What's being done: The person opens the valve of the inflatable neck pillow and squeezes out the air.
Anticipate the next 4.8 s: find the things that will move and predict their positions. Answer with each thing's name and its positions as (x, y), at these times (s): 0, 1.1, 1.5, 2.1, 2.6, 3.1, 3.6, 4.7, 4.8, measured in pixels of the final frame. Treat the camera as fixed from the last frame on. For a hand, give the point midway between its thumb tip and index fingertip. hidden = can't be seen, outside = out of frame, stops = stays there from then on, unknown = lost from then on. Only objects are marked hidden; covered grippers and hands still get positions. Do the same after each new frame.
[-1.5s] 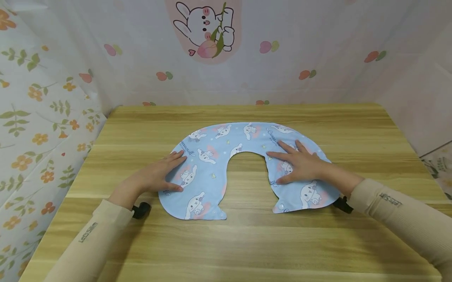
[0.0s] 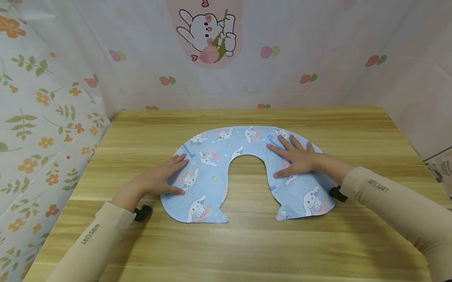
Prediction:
right hand: (273, 160) (276, 166) (273, 159) (272, 150) (272, 153) (262, 149) (256, 146) (290, 156) (291, 159)

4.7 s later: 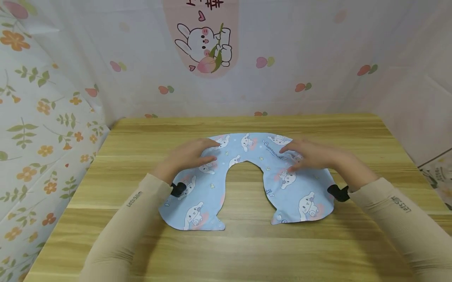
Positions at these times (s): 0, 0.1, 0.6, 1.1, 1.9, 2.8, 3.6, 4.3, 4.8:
left hand: (220, 153) (228, 149) (269, 152) (275, 160) (267, 154) (245, 150) (240, 158) unknown
right hand: (286, 163) (287, 166) (291, 178) (292, 182) stops

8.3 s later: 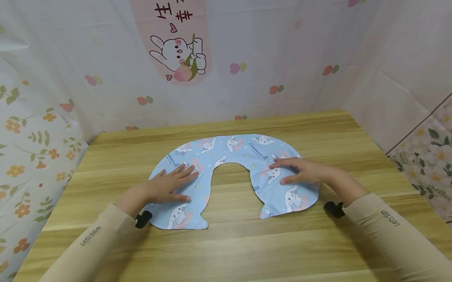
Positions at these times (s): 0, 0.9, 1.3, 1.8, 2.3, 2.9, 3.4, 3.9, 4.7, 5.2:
left hand: (197, 186) (190, 186) (178, 182) (165, 179) (168, 176) (184, 179) (172, 180) (187, 170) (272, 158) (276, 159)

